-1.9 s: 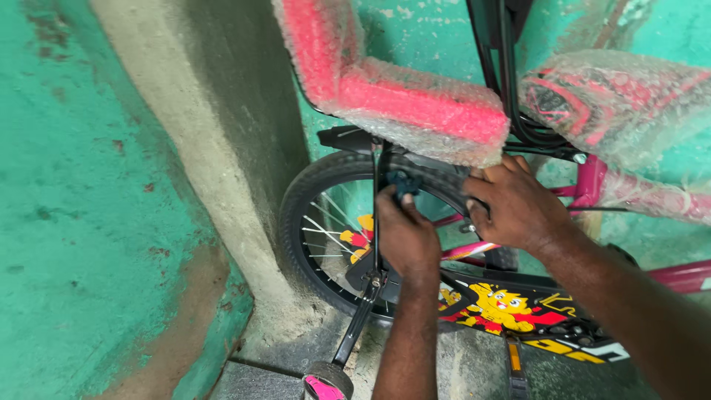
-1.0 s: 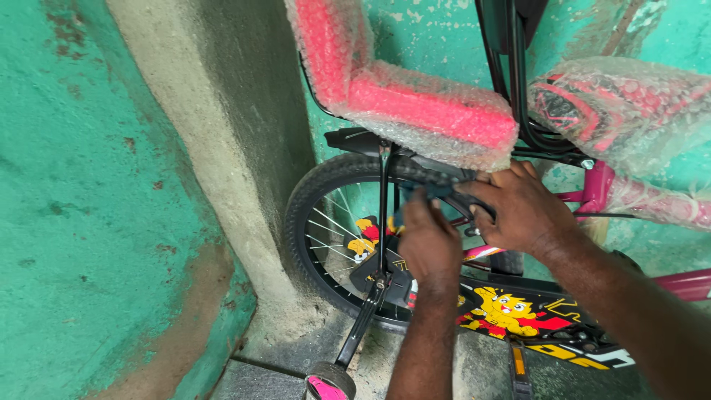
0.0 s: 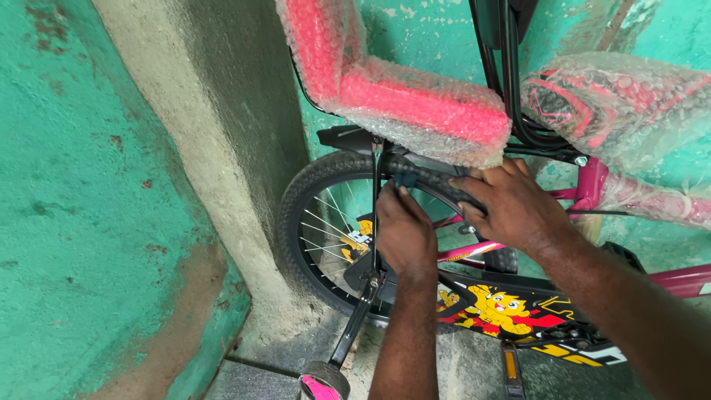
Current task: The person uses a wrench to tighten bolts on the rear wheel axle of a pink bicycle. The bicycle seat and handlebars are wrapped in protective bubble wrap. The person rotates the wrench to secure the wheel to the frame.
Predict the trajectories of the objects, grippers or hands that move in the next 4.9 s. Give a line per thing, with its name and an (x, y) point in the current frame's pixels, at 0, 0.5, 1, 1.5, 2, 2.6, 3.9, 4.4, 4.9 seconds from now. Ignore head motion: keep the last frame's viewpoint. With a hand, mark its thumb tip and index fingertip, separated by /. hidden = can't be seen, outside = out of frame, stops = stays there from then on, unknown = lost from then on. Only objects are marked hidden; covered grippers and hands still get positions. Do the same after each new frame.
dark teal cloth: (403, 181) (407, 186) (406, 189) (408, 196) (422, 183) (414, 190) (379, 246) (381, 243) (391, 252)
left hand: (409, 190)/(394, 179) (432, 201)/(427, 183) (443, 203)/(438, 185) (437, 203)/(428, 186) (437, 197)/(413, 179) (448, 206)/(417, 181) (384, 259)/(367, 249) (390, 250)/(368, 237) (398, 272)/(380, 253)
right hand: (464, 210)/(456, 182) (467, 216)/(469, 199) (466, 215)/(455, 181) (466, 216)/(450, 178) (467, 214)/(450, 185) (465, 214)/(452, 181) (457, 210)/(446, 180) (407, 279)/(407, 240) (413, 277)/(421, 254)

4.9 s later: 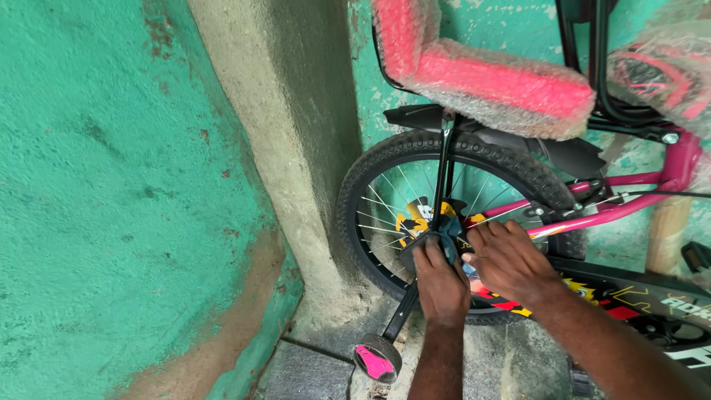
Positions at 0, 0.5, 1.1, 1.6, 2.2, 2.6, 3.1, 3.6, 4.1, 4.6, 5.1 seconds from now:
dark teal cloth: (446, 237) (424, 238) (417, 222) (381, 249) (396, 270) (408, 239) (408, 267) (400, 278) (406, 284) (435, 282) (441, 267)
left hand: (453, 257)/(434, 238) (423, 256)/(410, 237) (419, 245)/(416, 233) (393, 247)/(394, 247) (401, 277)/(394, 268) (423, 248)/(415, 245) (420, 287)/(405, 279) (410, 297)/(401, 293) (412, 284)/(407, 285) (453, 290)/(440, 281) (465, 280)/(452, 268)

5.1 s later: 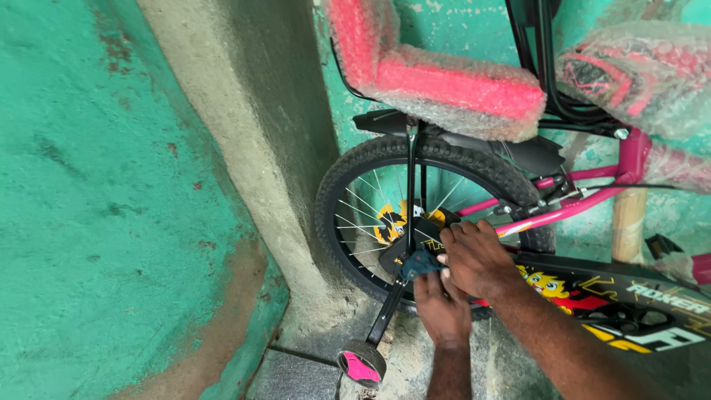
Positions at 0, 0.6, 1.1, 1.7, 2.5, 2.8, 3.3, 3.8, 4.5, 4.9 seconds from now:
dark teal cloth: (420, 264) (421, 292) (421, 281) (416, 266) (399, 266) (420, 277) (395, 259) (399, 222) (404, 228) (440, 208)
left hand: (443, 277)/(430, 265) (421, 297)/(413, 294) (425, 286)/(423, 281) (423, 272)/(417, 264) (414, 269)/(409, 265) (427, 290)/(422, 284) (415, 263)/(403, 267) (415, 245)/(399, 228) (419, 241)/(413, 233) (441, 227)/(430, 230)
right hand: (453, 268)/(451, 239) (441, 260)/(447, 238) (439, 261)/(447, 237) (441, 260)/(450, 239) (447, 262)/(451, 240) (441, 261)/(450, 240) (441, 260)/(450, 237) (442, 261)/(451, 240) (451, 257)/(452, 240) (450, 256)/(450, 242)

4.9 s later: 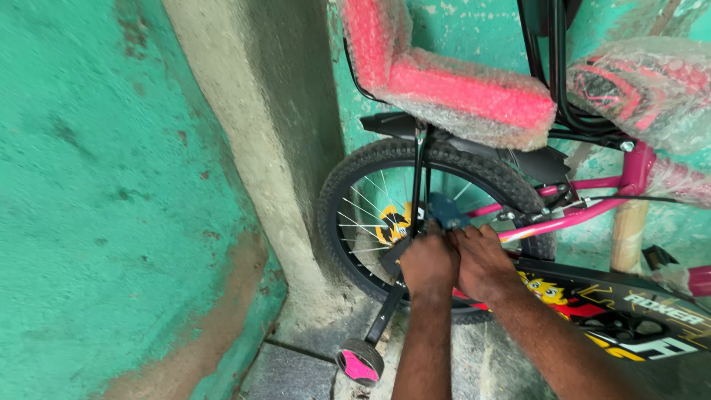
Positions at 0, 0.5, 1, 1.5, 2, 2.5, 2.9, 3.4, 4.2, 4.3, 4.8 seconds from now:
dark teal cloth: (446, 212) (441, 223) (427, 234) (398, 222) (415, 249) (432, 232) (432, 233) (438, 235) (476, 276) stops
left hand: (446, 231)/(435, 233) (433, 240)/(425, 223) (418, 229)/(413, 241) (408, 227)/(407, 229) (427, 244)/(418, 245) (443, 243)/(440, 229) (439, 243)/(436, 230) (441, 248)/(442, 237) (482, 280)/(475, 262) (478, 280)/(476, 266) (482, 284)/(482, 277)
right hand: (454, 260)/(454, 247) (456, 262)/(455, 246) (448, 266)/(455, 249) (443, 270)/(455, 249) (457, 266)/(457, 248) (453, 262)/(454, 247) (454, 261)/(454, 247) (480, 278)/(475, 238) (495, 283)/(462, 238) (496, 280)/(462, 237) (491, 276)/(461, 235)

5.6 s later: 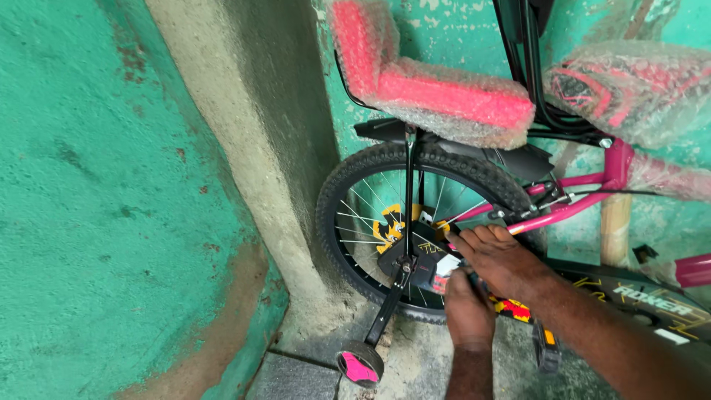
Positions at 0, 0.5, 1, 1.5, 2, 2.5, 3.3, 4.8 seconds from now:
dark teal cloth: (474, 281) (433, 269) (424, 295) (471, 311) (489, 307) (460, 267) (472, 263) hidden
left hand: (478, 282)/(468, 269) (445, 270)/(437, 272) (412, 292)/(415, 288) (482, 303)/(475, 308) (500, 301)/(481, 300) (458, 265)/(447, 269) (447, 254)/(429, 257) (457, 248)/(428, 250)
right hand: (486, 282)/(453, 235) (485, 275)/(451, 237) (487, 273)/(455, 238) (483, 269)/(453, 235) (481, 277)/(456, 234) (467, 285)/(450, 236) (512, 280)/(481, 236) (484, 289)/(480, 268)

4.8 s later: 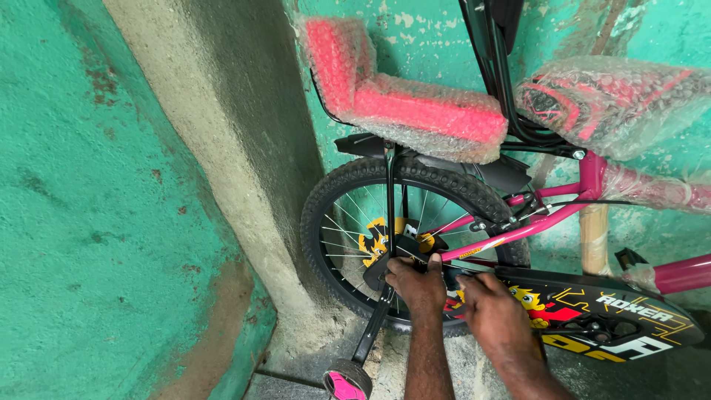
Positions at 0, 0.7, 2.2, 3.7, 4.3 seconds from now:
dark teal cloth: hidden (482, 320) (523, 268) (549, 270) (578, 275)
left hand: (438, 258)/(410, 261) (437, 259)/(409, 263) (438, 265)/(419, 275) (477, 268)/(429, 244) (470, 269)/(427, 246)
right hand: (466, 298)/(461, 278) (471, 315)/(471, 315) (527, 287)/(526, 267) (548, 295)/(543, 274) (576, 300)/(569, 276)

